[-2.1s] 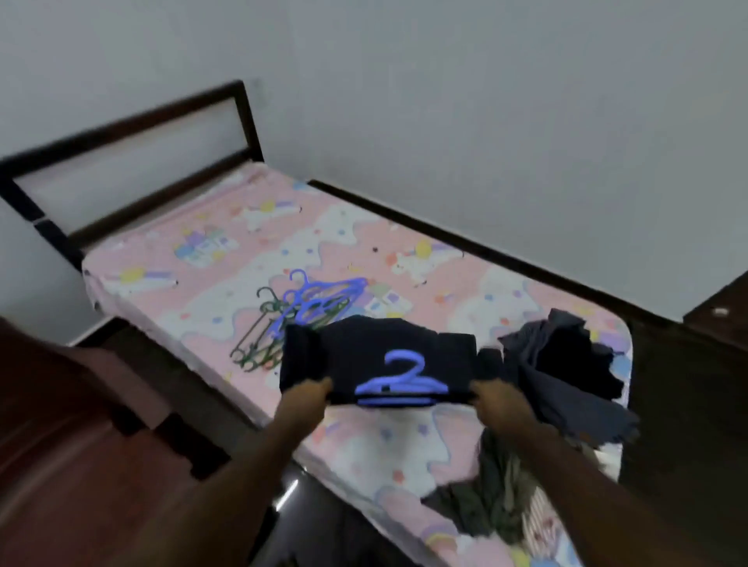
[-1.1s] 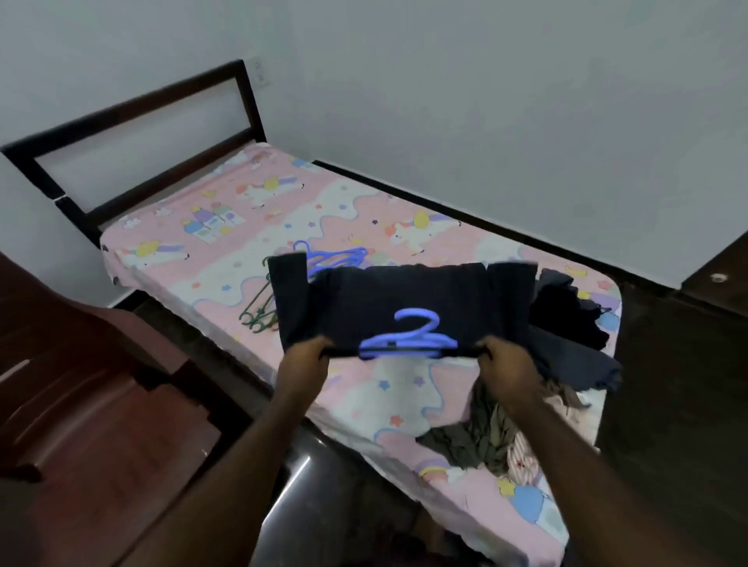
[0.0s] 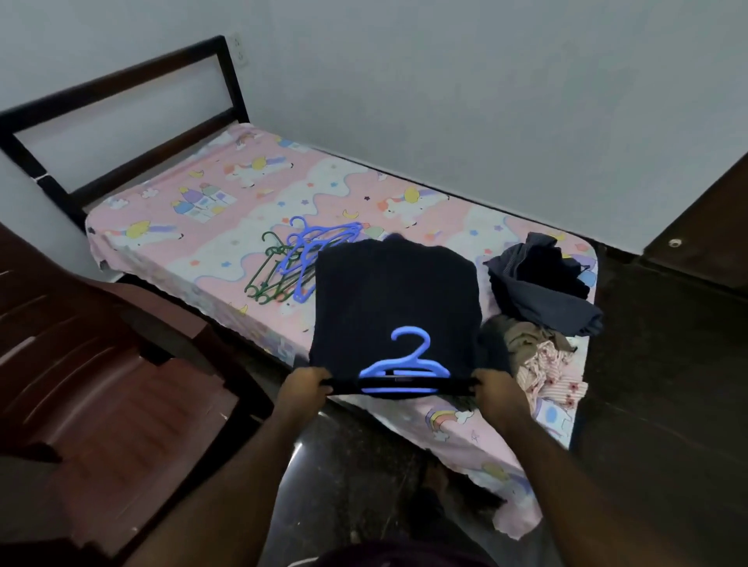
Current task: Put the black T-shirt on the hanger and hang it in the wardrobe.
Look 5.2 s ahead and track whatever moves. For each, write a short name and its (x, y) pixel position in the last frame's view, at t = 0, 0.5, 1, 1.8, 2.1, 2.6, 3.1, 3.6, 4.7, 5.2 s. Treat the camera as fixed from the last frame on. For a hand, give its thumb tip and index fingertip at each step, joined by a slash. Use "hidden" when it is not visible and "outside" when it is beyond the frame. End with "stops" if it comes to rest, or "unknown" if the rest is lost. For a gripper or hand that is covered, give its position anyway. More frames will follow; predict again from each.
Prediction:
black NASA T-shirt: (397, 306) (394, 356) (390, 320) (399, 230) (384, 222) (286, 330) outside hidden hidden hidden
blue plastic hanger: (406, 365) (405, 342) (399, 351) (386, 112) (344, 61) (156, 190) outside hidden hidden hidden
left hand: (327, 390)/(329, 381) (318, 364)/(326, 356) (316, 374)/(322, 366) (280, 176)/(283, 171) (237, 144)/(237, 136) (62, 344)/(65, 327) outside unknown
right hand: (481, 389)/(475, 391) (475, 373)/(472, 371) (480, 371)/(471, 371) (488, 148)/(491, 151) (455, 101)/(454, 102) (300, 180)/(292, 184) outside unknown

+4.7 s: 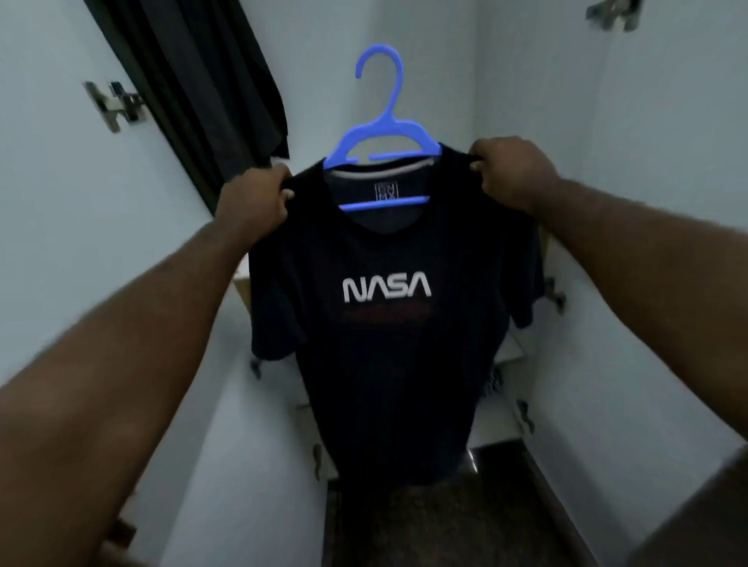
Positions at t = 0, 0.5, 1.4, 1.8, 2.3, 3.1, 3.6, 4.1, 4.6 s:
black NASA T-shirt: (392, 316) (330, 150) outside outside outside outside outside outside outside
blue plastic hanger: (383, 130) outside outside outside outside outside outside stops
left hand: (288, 191)/(284, 182) outside outside outside outside outside outside outside outside
right hand: (479, 163)/(478, 160) outside outside outside outside outside outside outside outside

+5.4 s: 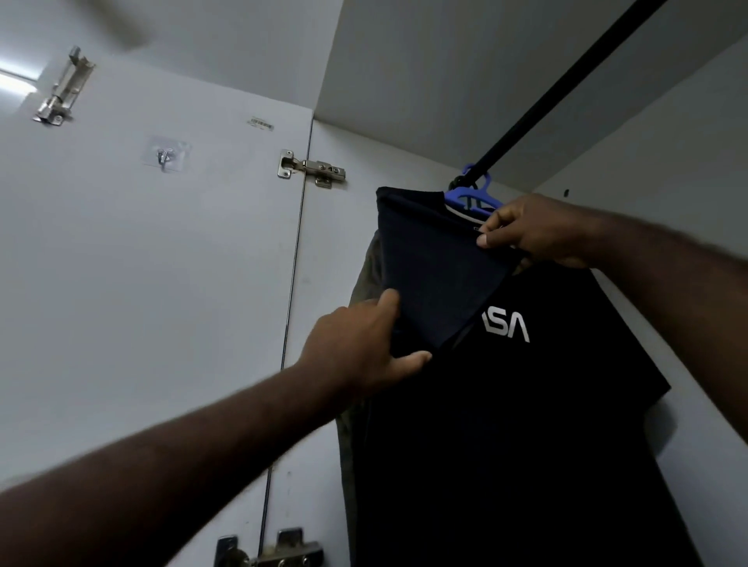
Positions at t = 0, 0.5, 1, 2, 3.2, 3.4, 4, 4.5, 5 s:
black NASA T-shirt: (508, 392) (502, 392) (488, 402) (473, 377) (483, 358) (483, 355) (468, 346) (469, 343) (477, 341)
left hand: (429, 349)/(392, 314) (370, 334)/(360, 332) (363, 349)/(359, 344) (391, 350)/(395, 266) (573, 331)/(568, 294) (591, 296)/(563, 314) (610, 294)/(607, 308) (601, 311)/(598, 295) (663, 247)/(655, 276)
right hand: (479, 245)/(479, 247) (500, 246)/(498, 254) (473, 291)/(475, 286) (392, 335)/(428, 291) (639, 352)/(653, 358) (619, 335)/(627, 341) (621, 291)/(628, 314) (685, 258)/(697, 264) (631, 288)/(629, 281)

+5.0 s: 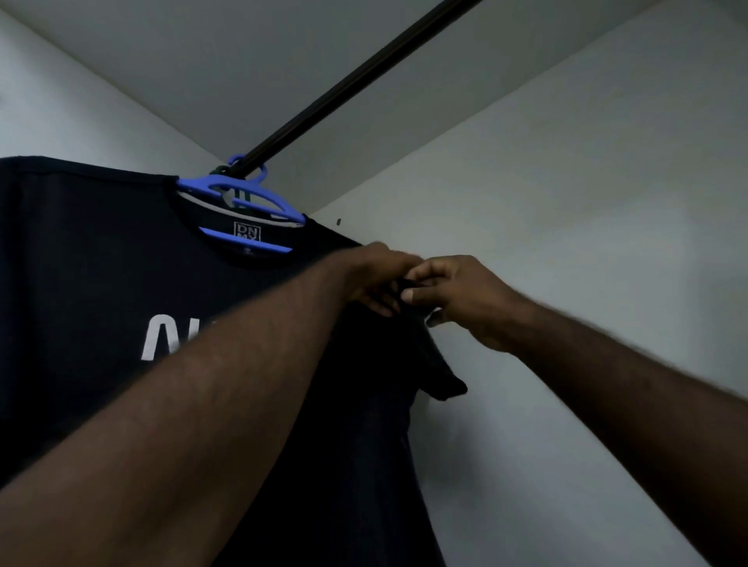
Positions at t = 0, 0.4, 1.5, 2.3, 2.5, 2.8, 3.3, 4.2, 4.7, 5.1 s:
black NASA T-shirt: (228, 374) (233, 400) (206, 521) (217, 529) (238, 540) outside outside outside outside outside
left hand: (422, 262)/(415, 291) (383, 289)/(397, 268) (212, 447)/(205, 424) outside outside unknown
right hand: (402, 296)/(399, 289) (410, 409)/(446, 372) (392, 466)/(407, 473) (429, 494)/(433, 498) (408, 535)/(412, 525) outside outside outside outside outside

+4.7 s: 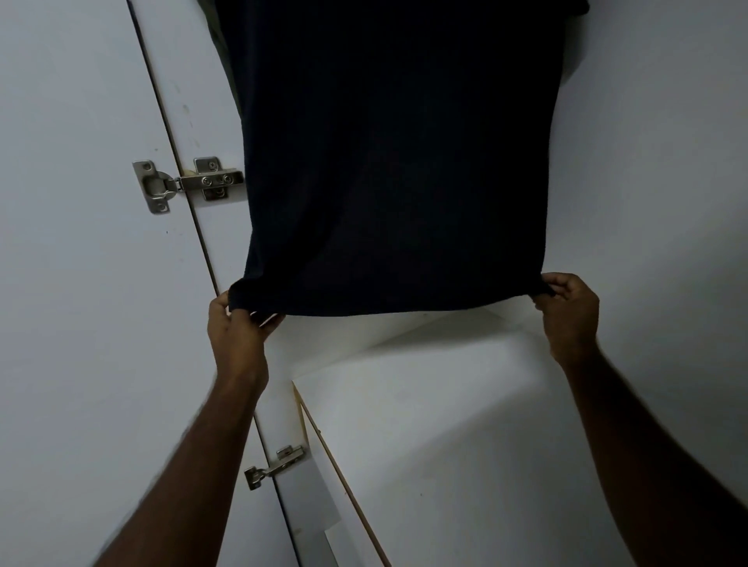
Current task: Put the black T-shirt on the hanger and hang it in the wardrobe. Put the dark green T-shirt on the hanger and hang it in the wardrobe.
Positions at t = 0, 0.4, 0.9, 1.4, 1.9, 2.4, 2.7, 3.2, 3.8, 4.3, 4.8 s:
black NASA T-shirt: (395, 140) (405, 143) (412, 142) (393, 111) (393, 111) (393, 111) (393, 111) hidden hidden hidden hidden
left hand: (246, 299)/(246, 289) (247, 318)/(249, 293) (247, 325)/(260, 305) (359, 223)/(355, 185) (329, 328)/(324, 310) (394, 388)/(402, 377) outside/(423, 556) outside outside unknown
right hand: (528, 289)/(537, 278) (562, 294)/(558, 290) (581, 304)/(569, 291) (467, 194)/(498, 160) (474, 319)/(494, 309) (447, 411)/(487, 406) outside unknown

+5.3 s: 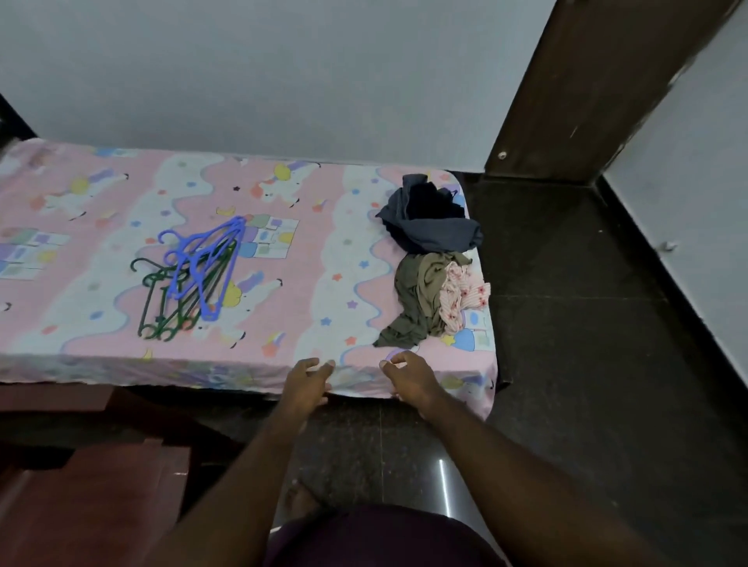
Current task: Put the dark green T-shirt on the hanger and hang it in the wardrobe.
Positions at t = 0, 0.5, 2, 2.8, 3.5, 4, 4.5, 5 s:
dark green T-shirt: (406, 306) (406, 306) (386, 291) (349, 246) (377, 263) (378, 256) (357, 222) (344, 216)
olive-brown garment: (434, 284) (434, 284) (406, 229) (372, 220) (402, 205) (413, 200) (423, 232) (403, 205)
left hand: (331, 361)/(322, 363) (322, 271)/(325, 288) (378, 236)/(384, 240) (298, 204)/(300, 210) (405, 152)/(404, 176) (382, 164)/(387, 175) (356, 127)/(364, 139) (315, 166)/(302, 122)
right hand: (377, 361)/(386, 367) (379, 302)/(380, 309) (393, 228)/(384, 238) (402, 142)/(400, 148) (403, 172)/(394, 160) (426, 173)/(419, 160) (412, 139)/(409, 163) (316, 140)/(309, 143)

